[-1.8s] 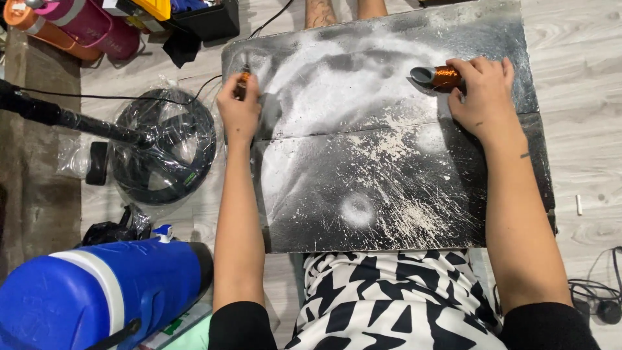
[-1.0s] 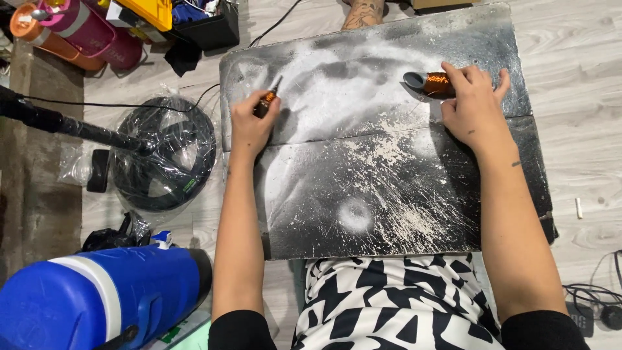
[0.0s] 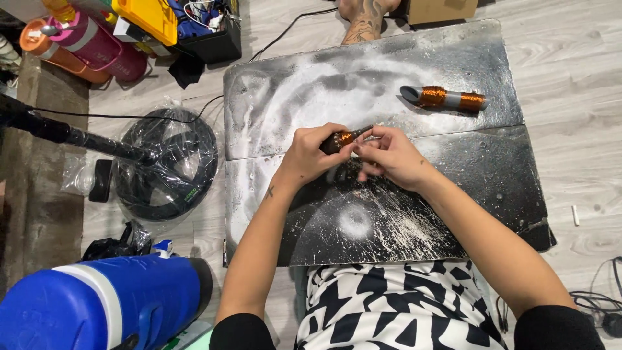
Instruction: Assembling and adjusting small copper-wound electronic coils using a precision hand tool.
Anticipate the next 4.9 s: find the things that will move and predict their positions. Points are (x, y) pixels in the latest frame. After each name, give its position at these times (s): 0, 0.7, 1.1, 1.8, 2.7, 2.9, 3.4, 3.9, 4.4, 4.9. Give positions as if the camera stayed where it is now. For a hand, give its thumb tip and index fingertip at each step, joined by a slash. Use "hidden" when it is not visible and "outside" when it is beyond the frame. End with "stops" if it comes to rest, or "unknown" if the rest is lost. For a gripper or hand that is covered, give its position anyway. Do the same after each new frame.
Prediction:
small black screwdriver wound with copper wire: (345, 138) (354, 152) (346, 148) (350, 146) (352, 149) (341, 140) (358, 178) (340, 139) (351, 166) (347, 146)
left hand: (354, 146)/(347, 134) (362, 169)/(352, 155) (350, 163)/(342, 155) (350, 161)/(346, 160) (352, 163)/(345, 164) (342, 156)/(337, 155) (353, 192)/(349, 187) (342, 158)/(337, 154) (348, 177)/(349, 172) (349, 164)/(341, 160)
right hand: (357, 148)/(356, 143) (366, 154)/(364, 152) (362, 152)/(357, 149) (361, 160)/(358, 158) (362, 159)/(359, 157) (363, 158)/(359, 156) (367, 148)/(361, 145) (359, 159)/(355, 157) (363, 152)/(358, 149) (364, 158)/(360, 157)

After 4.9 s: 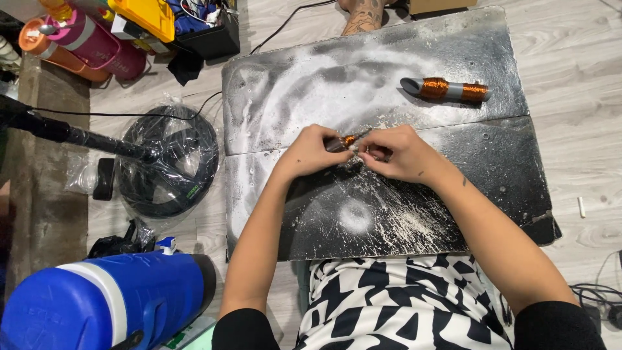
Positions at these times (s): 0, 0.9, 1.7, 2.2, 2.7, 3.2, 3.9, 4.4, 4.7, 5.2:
small black screwdriver wound with copper wire: (347, 141) (353, 153) (358, 162) (341, 130) (306, 114) (229, 106) (236, 104) (327, 136) (336, 150) (343, 149)
gray tube with two copper wire coils: (446, 90) (427, 124) (387, 128) (381, 123) (390, 124) (425, 106) (443, 110) stops
left hand: (348, 158)/(341, 155) (353, 169)/(344, 167) (357, 173)/(351, 172) (351, 135)/(351, 138) (317, 117)/(314, 118) (240, 104)/(232, 107) (254, 96)/(249, 101) (337, 143)/(331, 135) (343, 162)/(338, 155) (346, 165)/(335, 159)
right hand: (364, 153)/(360, 151) (362, 156)/(361, 151) (367, 147)/(363, 143) (371, 145)/(365, 139) (387, 135)/(384, 110) (425, 115)/(421, 92) (397, 131)/(388, 88) (349, 147)/(336, 143) (354, 144)/(352, 145) (356, 152)/(354, 151)

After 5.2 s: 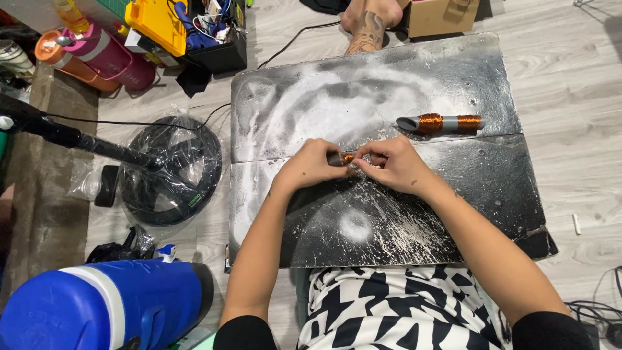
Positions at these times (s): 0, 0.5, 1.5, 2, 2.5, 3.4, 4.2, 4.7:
small black screwdriver wound with copper wire: (347, 158) (347, 163) (349, 164) (350, 158) (345, 152) (347, 145) (354, 168) (342, 150)
left hand: (349, 174)/(339, 168) (350, 177)/(346, 167) (353, 175)/(352, 167) (351, 163)/(339, 172) (348, 163)/(346, 157) (351, 154)/(349, 144) (353, 180)/(349, 174) (345, 160)/(344, 152)
right hand: (360, 161)/(358, 161) (363, 159)/(357, 154) (367, 160)/(362, 155) (366, 163)/(362, 162) (362, 159)/(360, 156) (367, 164)/(364, 159) (369, 153)/(366, 150) (365, 157)/(360, 155)

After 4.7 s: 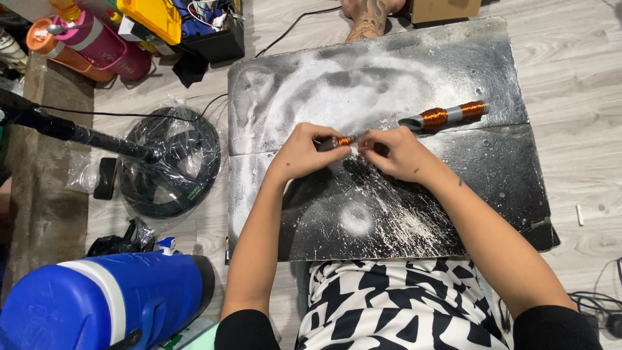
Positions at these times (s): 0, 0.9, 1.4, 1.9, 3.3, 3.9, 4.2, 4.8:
small black screwdriver wound with copper wire: (342, 142) (341, 137) (362, 173) (342, 135) (352, 174) (337, 137) (352, 176) (338, 128)
gray tube with two copper wire coils: (445, 117) (445, 117) (445, 117) (445, 117) (445, 117) (445, 117) (434, 120) (421, 131)
left hand: (345, 152)/(344, 144) (340, 150)/(341, 143) (360, 181)/(357, 177) (345, 147)/(340, 139) (351, 186)/(353, 177) (338, 148)/(335, 147) (349, 186)/(346, 184) (339, 139)/(337, 141)

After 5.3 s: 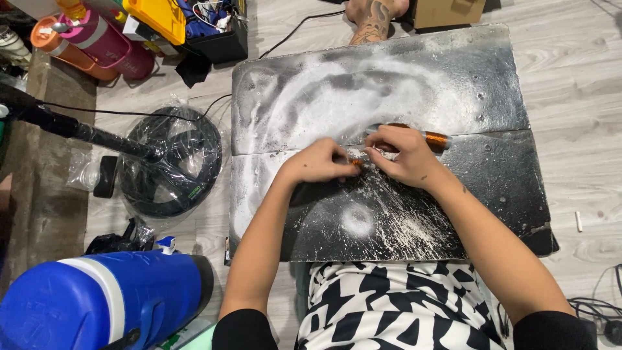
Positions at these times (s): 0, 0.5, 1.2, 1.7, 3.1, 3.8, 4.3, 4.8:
small black screwdriver wound with copper wire: (355, 162) (347, 153) (341, 135) (355, 170) (351, 154) (335, 124) (304, 108) (246, 101)
gray tube with two copper wire coils: (416, 136) (410, 137) (408, 135) (400, 129) (395, 132) (382, 152) (390, 146) (418, 123)
left hand: (354, 171)/(347, 175) (349, 162)/(349, 161) (344, 147)/(344, 136) (353, 179)/(354, 173) (350, 162)/(351, 159) (345, 129)/(343, 128) (315, 110)/(313, 113) (255, 96)/(255, 98)
right hand: (367, 148)/(366, 146) (365, 153)/(358, 150) (362, 156)/(362, 157) (369, 150)/(366, 149) (363, 163)/(361, 158) (372, 164)/(367, 142) (385, 157)/(394, 152) (422, 130)/(423, 119)

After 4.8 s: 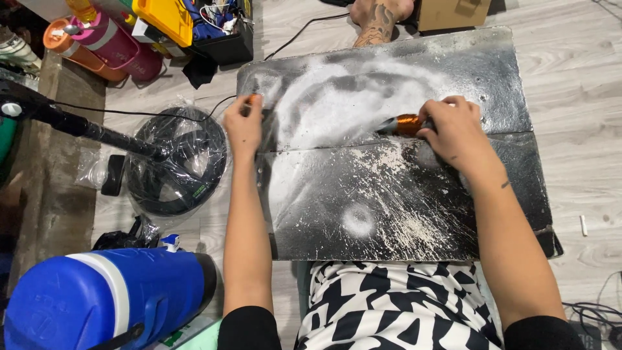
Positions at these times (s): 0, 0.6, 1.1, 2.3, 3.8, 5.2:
small black screwdriver wound with copper wire: (250, 102) (166, 119) (284, 114) (359, 166) (351, 143) (355, 141)
gray tube with two copper wire coils: (420, 124) (471, 107) (454, 104) (463, 109) stops
left hand: (259, 98)/(259, 99) (170, 105)/(179, 108) (298, 118)/(299, 112) (363, 180)/(360, 170) (354, 156)/(344, 155) (360, 157)/(348, 151)
right hand: (424, 132)/(426, 121) (469, 116)/(471, 93) (448, 103)/(446, 78) (378, 146)/(376, 143) (369, 159)/(368, 157) (372, 155)/(368, 151)

